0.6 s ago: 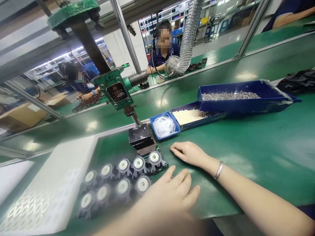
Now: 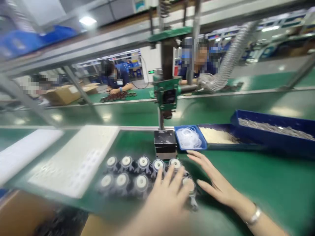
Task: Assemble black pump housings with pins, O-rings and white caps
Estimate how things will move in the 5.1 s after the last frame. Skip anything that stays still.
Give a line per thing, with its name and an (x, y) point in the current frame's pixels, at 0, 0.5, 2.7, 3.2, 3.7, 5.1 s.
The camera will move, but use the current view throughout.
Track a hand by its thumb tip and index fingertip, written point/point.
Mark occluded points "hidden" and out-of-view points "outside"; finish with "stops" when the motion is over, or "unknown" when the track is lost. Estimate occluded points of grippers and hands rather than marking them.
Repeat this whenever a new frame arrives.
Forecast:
left hand: (179, 212)/(180, 185) (189, 215)/(187, 195) unknown
right hand: (181, 181)/(174, 159) (179, 171)/(168, 159) unknown

